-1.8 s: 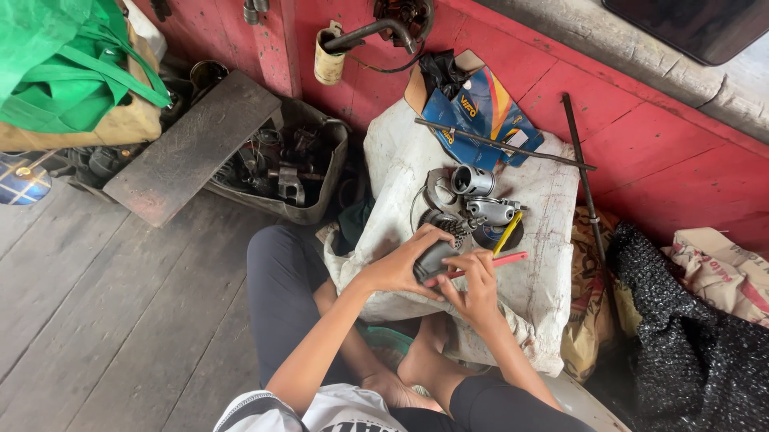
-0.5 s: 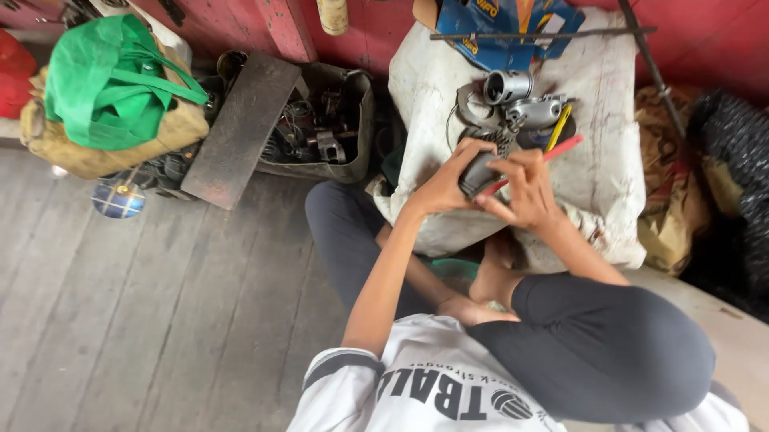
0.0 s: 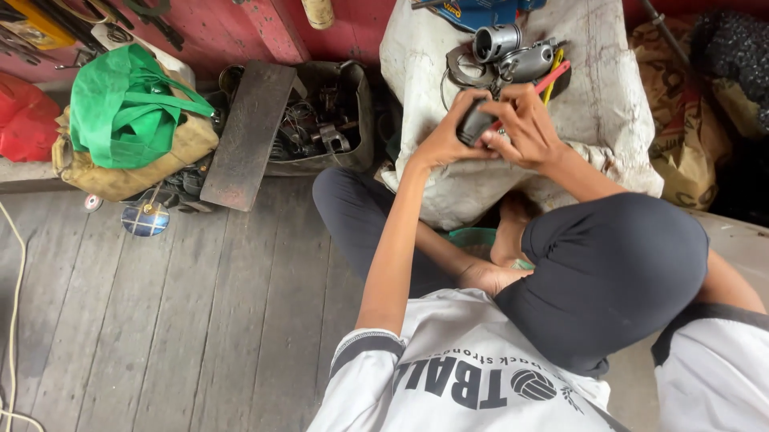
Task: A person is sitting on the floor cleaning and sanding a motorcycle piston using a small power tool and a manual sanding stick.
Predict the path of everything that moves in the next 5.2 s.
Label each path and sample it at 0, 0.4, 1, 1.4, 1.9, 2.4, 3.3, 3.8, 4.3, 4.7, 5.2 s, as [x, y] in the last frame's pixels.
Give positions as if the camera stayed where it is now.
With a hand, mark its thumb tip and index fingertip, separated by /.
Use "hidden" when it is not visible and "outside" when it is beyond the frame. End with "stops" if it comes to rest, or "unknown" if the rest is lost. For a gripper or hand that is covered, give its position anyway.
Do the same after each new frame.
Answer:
silver metal piston: [475, 122] [476, 123] [488, 125] [484, 133] [483, 126] [486, 132] [487, 148] [488, 132] [485, 128] stops
red sanding stick: [530, 100] [528, 102] [527, 101] [522, 127] [526, 118] [537, 119] [545, 138] [540, 133] [533, 127] [542, 116] [551, 104]
left hand: [497, 160]/[493, 98] [489, 147]/[490, 92] [499, 141]/[491, 89] [501, 154]/[497, 102] [500, 158]/[489, 98] [502, 155]/[495, 102] [472, 153]/[480, 129] [481, 139]/[486, 108] [498, 146]/[485, 102] [498, 147]/[484, 105] [501, 141]/[487, 99]
right hand: [487, 133]/[483, 103] [481, 128]/[474, 107] [497, 115]/[497, 90] [494, 130]/[503, 122] [499, 136]/[499, 127] [516, 148]/[516, 136] [519, 150]/[523, 149] [513, 152]/[517, 158] [515, 144]/[516, 146] [519, 138]/[522, 136] [521, 137]/[524, 126]

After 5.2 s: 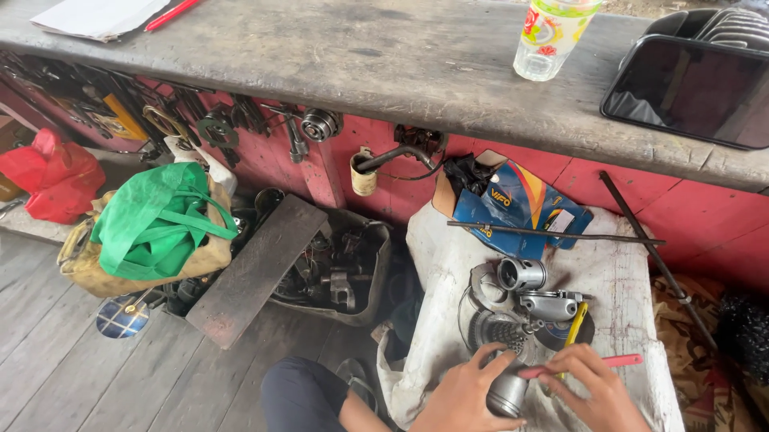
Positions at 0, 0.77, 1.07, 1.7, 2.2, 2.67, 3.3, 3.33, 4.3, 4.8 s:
red sanding stick: [579, 366] [576, 365] [555, 393] [585, 361] [578, 352] [586, 356] [558, 384] [560, 380] [550, 382] [592, 348]
left hand: [519, 423]/[513, 357] [520, 421]/[511, 356] [517, 420]/[511, 356] [520, 424]/[511, 357] [520, 422]/[511, 355] [517, 423]/[510, 356] [515, 418]/[513, 358] [517, 418]/[514, 358] [516, 419]/[511, 357] [492, 403]/[511, 359]
right hand: [542, 387]/[547, 377] [542, 386]/[546, 377] [528, 422]/[534, 409] [546, 385]/[550, 377] [544, 376]/[549, 368] [551, 376]/[555, 366] [530, 412]/[536, 402] [533, 409]/[539, 399] [520, 404]/[530, 397] [555, 362]/[553, 356]

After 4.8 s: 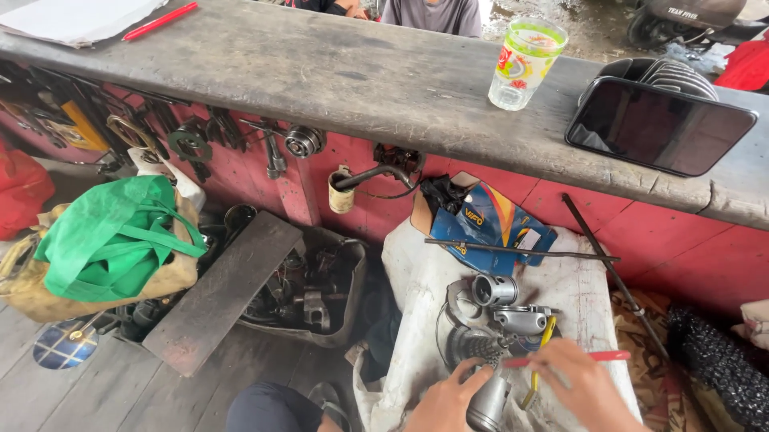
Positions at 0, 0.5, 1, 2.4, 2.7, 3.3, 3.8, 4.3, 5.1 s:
silver metal piston: [489, 402] [487, 405] [487, 406] [487, 405] [488, 405] [489, 414] [486, 415] [486, 423] [480, 416]
red sanding stick: [565, 359] [544, 361] [555, 370] [551, 365] [525, 397] [558, 380] [536, 412] [537, 421] [522, 418]
left hand: [475, 420]/[491, 374] [491, 427]/[491, 373] outside/[490, 374] [486, 431]/[489, 373] outside/[491, 373] outside/[501, 375] outside/[503, 386] outside/[507, 390] outside/[490, 385]
right hand: [533, 375]/[530, 369] [507, 389]/[517, 384] [513, 396]/[522, 390] [511, 386]/[523, 381] [494, 424]/[498, 413] [513, 409]/[523, 401] outside/[505, 427] outside outside

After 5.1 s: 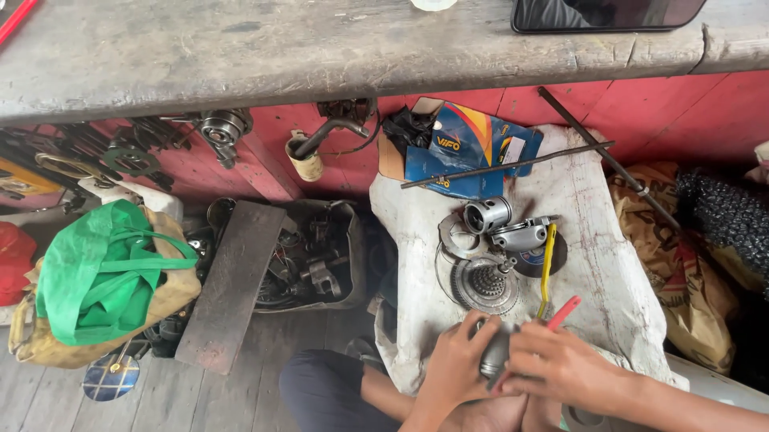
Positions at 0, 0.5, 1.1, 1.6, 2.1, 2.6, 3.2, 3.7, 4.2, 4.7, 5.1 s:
silver metal piston: [496, 352] [499, 359] [506, 359] stops
red sanding stick: [537, 343] [540, 346] [560, 300] [563, 294] [567, 305] [557, 338] [564, 337] [567, 314] [583, 306] [577, 306] [566, 299]
left hand: [517, 382]/[499, 319] [520, 386]/[502, 329] [529, 384]/[499, 323] [535, 385]/[508, 324] [538, 390]/[512, 328] [539, 391]/[517, 327] [537, 388]/[515, 323] [536, 383]/[514, 326] [523, 384]/[506, 322] [530, 385]/[513, 328] [530, 382]/[509, 323]
right hand: [508, 381]/[514, 369] [514, 384]/[520, 375] [524, 339]/[522, 336] [528, 335]/[529, 328] [531, 349]/[535, 342] [535, 373]/[538, 364] [532, 375]/[544, 361] [537, 352]/[552, 338] [546, 350]/[569, 331] [542, 360]/[571, 332] [534, 348]/[553, 326]

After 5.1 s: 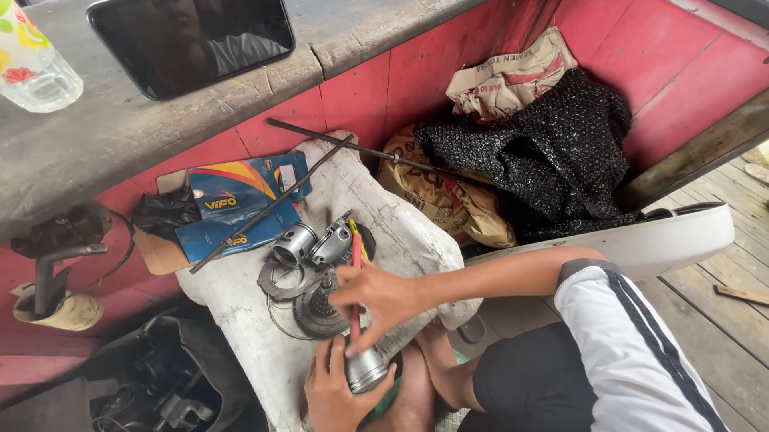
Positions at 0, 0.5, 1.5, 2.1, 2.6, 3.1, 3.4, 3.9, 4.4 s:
red sanding stick: [356, 293] [358, 300] [361, 347] [346, 307] [357, 300] [354, 301] [355, 288] [347, 291] [350, 312]
right hand: [356, 352]/[360, 321] [358, 360]/[365, 330] [372, 409]/[368, 373] [355, 374]/[355, 344] [355, 360]/[357, 333] [354, 359]/[357, 334] [354, 350]/[359, 326] [350, 347]/[353, 325] [355, 374]/[352, 349]

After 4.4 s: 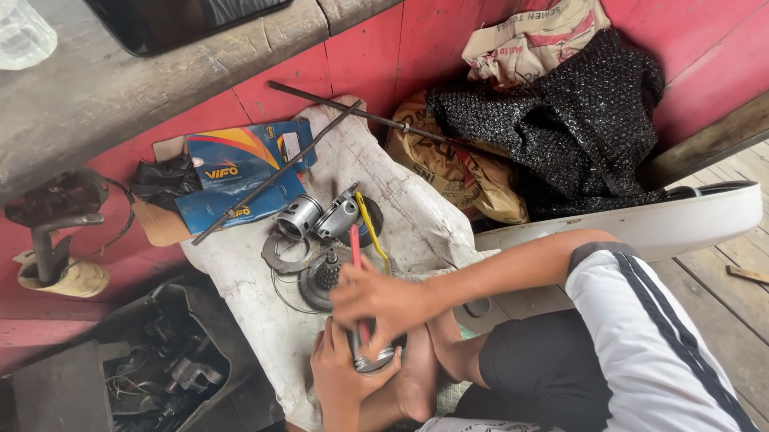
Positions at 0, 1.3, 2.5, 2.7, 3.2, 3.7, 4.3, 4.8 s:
red sanding stick: [359, 286] [364, 275] [365, 277] [371, 320] [370, 322] [364, 292] [362, 279] [369, 286]
right hand: [363, 348]/[361, 323] [367, 342]/[366, 318] [374, 342]/[371, 320] [386, 376]/[383, 353] [387, 382]/[381, 354] [376, 357]/[374, 330] [373, 343]/[355, 317] [372, 353]/[349, 316]

